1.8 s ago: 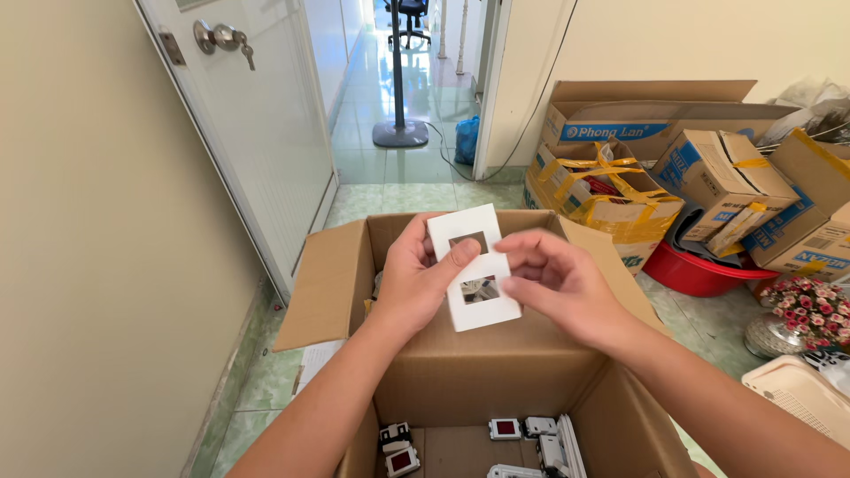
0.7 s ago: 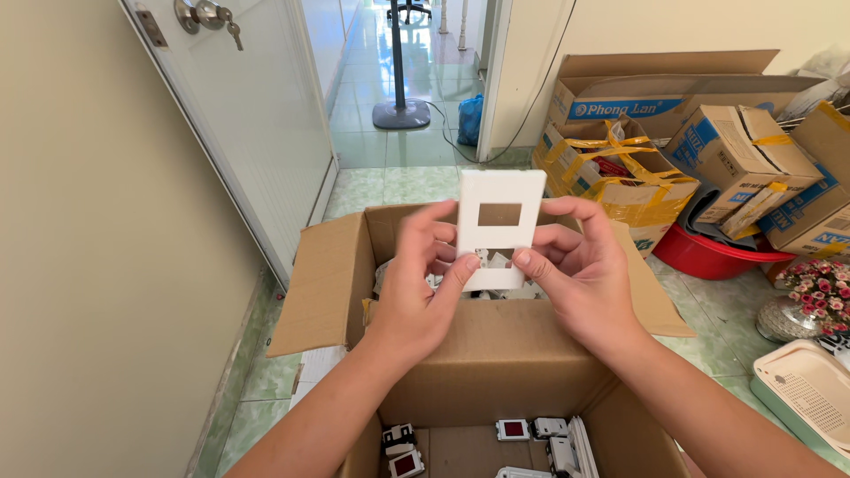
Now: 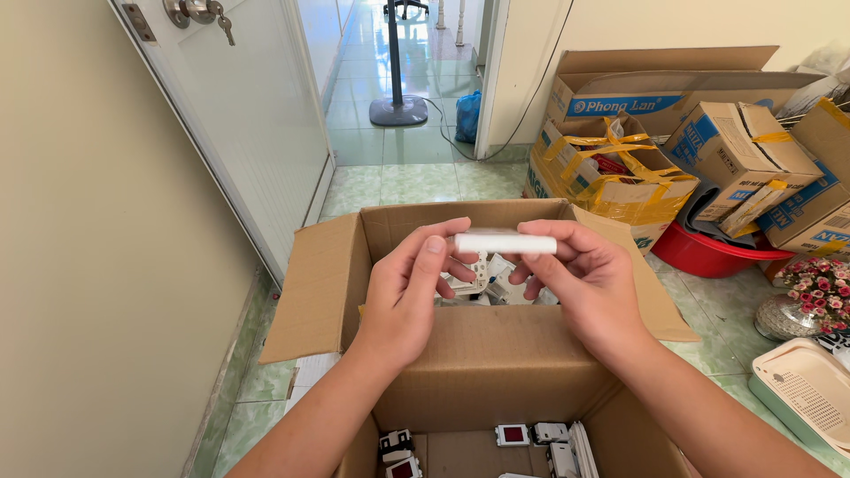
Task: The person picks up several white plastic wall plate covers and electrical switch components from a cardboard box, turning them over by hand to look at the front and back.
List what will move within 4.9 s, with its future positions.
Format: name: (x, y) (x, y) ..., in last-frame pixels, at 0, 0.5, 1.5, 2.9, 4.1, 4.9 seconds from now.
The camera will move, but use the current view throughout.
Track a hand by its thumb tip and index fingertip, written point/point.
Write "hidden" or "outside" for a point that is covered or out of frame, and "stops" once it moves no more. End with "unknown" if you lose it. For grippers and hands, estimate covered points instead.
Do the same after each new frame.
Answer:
white two-hole wall plate: (505, 243) (492, 233) (495, 237) (489, 254) (491, 242) (493, 246)
left hand: (438, 241)/(467, 227) (473, 259)/(466, 234) (467, 251)/(468, 228) (466, 263)/(440, 209) (467, 253)/(464, 242) (451, 261)/(464, 244)
right hand: (529, 253)/(523, 231) (520, 257)/(525, 223) (516, 263)/(520, 232) (519, 270)/(524, 241) (519, 256)/(525, 241) (514, 270)/(518, 237)

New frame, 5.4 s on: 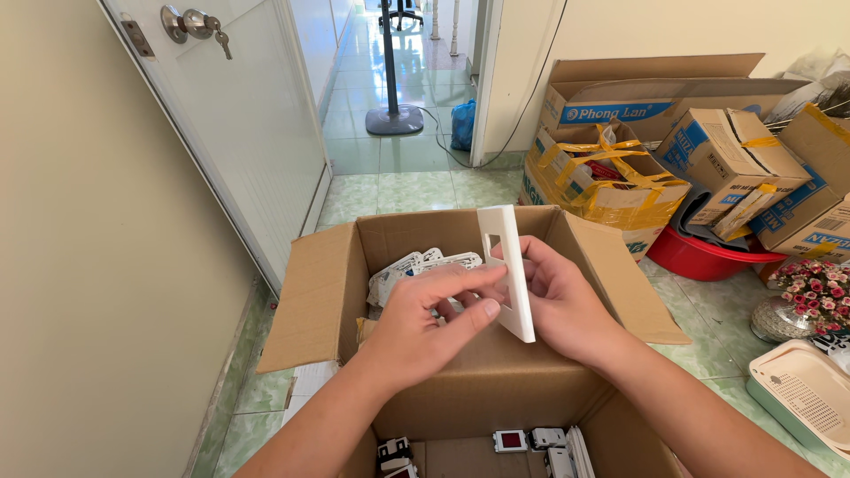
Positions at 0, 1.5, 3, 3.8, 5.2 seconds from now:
white two-hole wall plate: (506, 271) (469, 267) hidden hidden hidden
red indicator module with green back: (401, 474) (401, 474) (475, 266) (477, 262) (479, 259)
left hand: (495, 305)/(502, 270) (426, 240)/(407, 230) (475, 278)/(462, 255) (476, 273)/(470, 246) (478, 276)/(471, 245)
right hand: (494, 282)/(490, 261) (499, 279)/(488, 262) (462, 296)/(461, 241) (481, 287)/(474, 247) (484, 278)/(477, 252)

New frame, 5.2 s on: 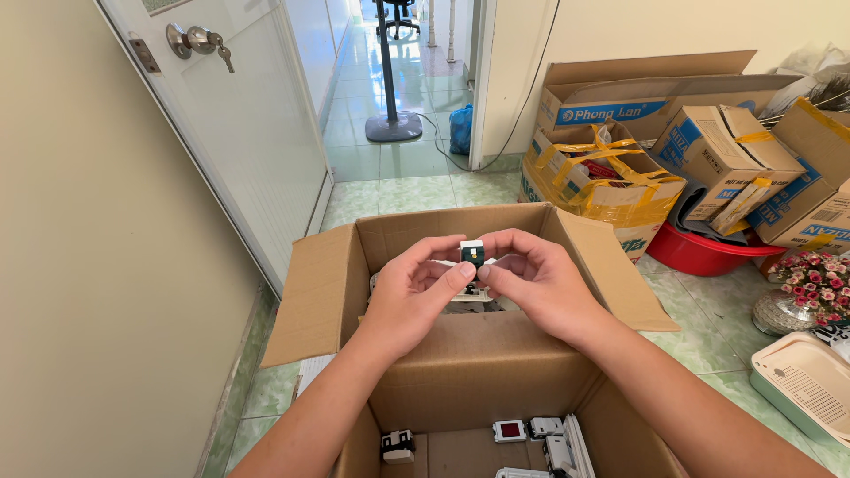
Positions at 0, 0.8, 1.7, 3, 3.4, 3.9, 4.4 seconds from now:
red indicator module with green back: (471, 254) (471, 256) (473, 265) (474, 271) (479, 271) hidden hidden
left hand: (472, 270)/(465, 242) (465, 266)/(454, 235) (473, 280)/(459, 253) (473, 281)/(464, 254) (468, 273)/(465, 255) (444, 244)/(430, 227) (425, 256)/(423, 241)
right hand: (478, 273)/(471, 248) (476, 280)/(473, 246) (469, 297)/(475, 249) (473, 301)/(477, 252) (472, 300)/(476, 254) (487, 277)/(484, 232) (416, 470)/(390, 449)

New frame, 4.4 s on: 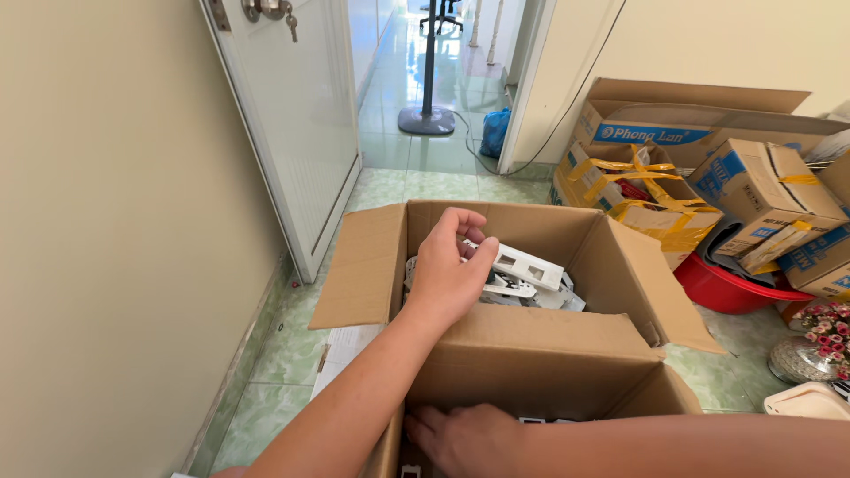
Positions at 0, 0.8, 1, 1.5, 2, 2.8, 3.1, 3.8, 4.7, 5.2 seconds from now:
white and black switch module: (449, 407) (474, 383) (480, 378) (530, 270) (532, 260) (533, 256) (529, 259) (530, 261) (526, 267) (525, 273)
left hand: (489, 241)/(485, 228) (500, 251)/(501, 239) (504, 253)/(503, 238) (559, 294)/(549, 237) (545, 289)/(540, 232) (552, 287)/(537, 229) (542, 285)/(538, 235) (545, 277)/(538, 239) (536, 277)/(531, 245) (538, 283)/(526, 250)
right hand: (439, 451)/(414, 428) (465, 477)/(447, 464) (502, 390)/(472, 352) (551, 262)/(531, 243) (534, 291)/(533, 249) (538, 283)/(537, 239) (549, 283)/(538, 237) (535, 289)/(535, 247) (526, 297)/(536, 243) (528, 297)/(536, 254)

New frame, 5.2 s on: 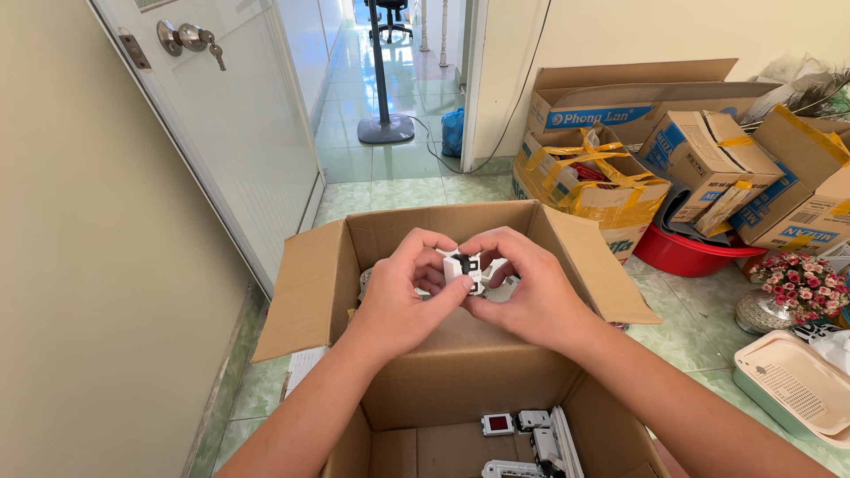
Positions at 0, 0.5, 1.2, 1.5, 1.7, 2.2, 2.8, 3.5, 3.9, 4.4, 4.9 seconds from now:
left hand: (467, 282)/(454, 251) (456, 266)/(447, 245) (473, 289)/(453, 259) (460, 276)/(453, 257) (453, 269)/(450, 253) (456, 266)/(454, 251) (459, 289)/(449, 243) (463, 287)/(447, 237) (447, 266)/(429, 230) (430, 271)/(434, 244) (428, 272)/(432, 243)
right hand: (464, 296)/(464, 253) (465, 297)/(470, 251) (468, 302)/(469, 260) (468, 297)/(465, 257) (465, 296)/(467, 251) (463, 305)/(456, 262) (466, 298)/(462, 253) (467, 298)/(464, 254) (474, 282)/(468, 241) outside/(390, 475) outside

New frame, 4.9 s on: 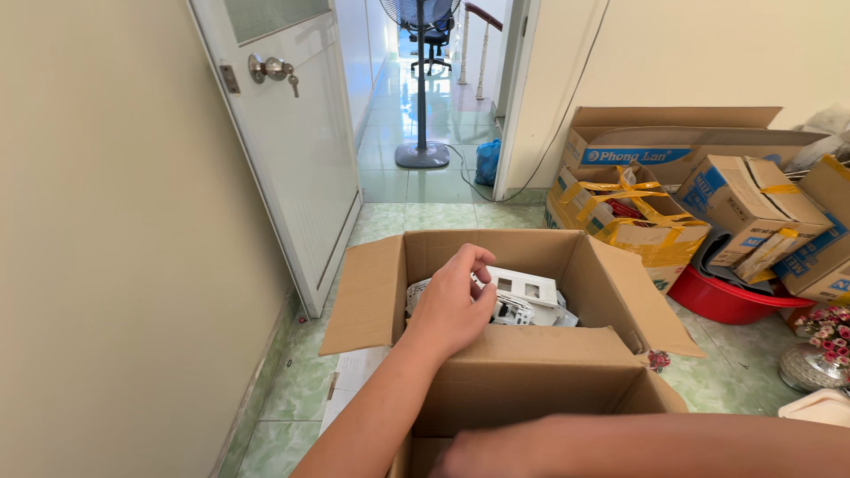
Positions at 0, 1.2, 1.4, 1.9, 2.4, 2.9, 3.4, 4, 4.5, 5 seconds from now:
red indicator module with green back: hidden (522, 273) (521, 274) (527, 271) (521, 276) (520, 276) (524, 277) (523, 285) stops
left hand: (488, 290)/(493, 264) (526, 293)/(518, 250) (526, 292)/(520, 260) (531, 291)/(521, 256) (526, 294)/(519, 256) (527, 298)/(519, 261) (531, 296)/(521, 265) (534, 303)/(519, 264) (513, 295)/(514, 265) (521, 299)/(510, 269)
right hand: outside (525, 295)/(528, 261) (529, 290)/(524, 262) (528, 285)/(521, 263) (528, 287)/(518, 264) (527, 285)/(517, 267) (524, 288)/(519, 268) (515, 313)/(524, 266) (519, 316)/(523, 273) (518, 314)/(529, 274)

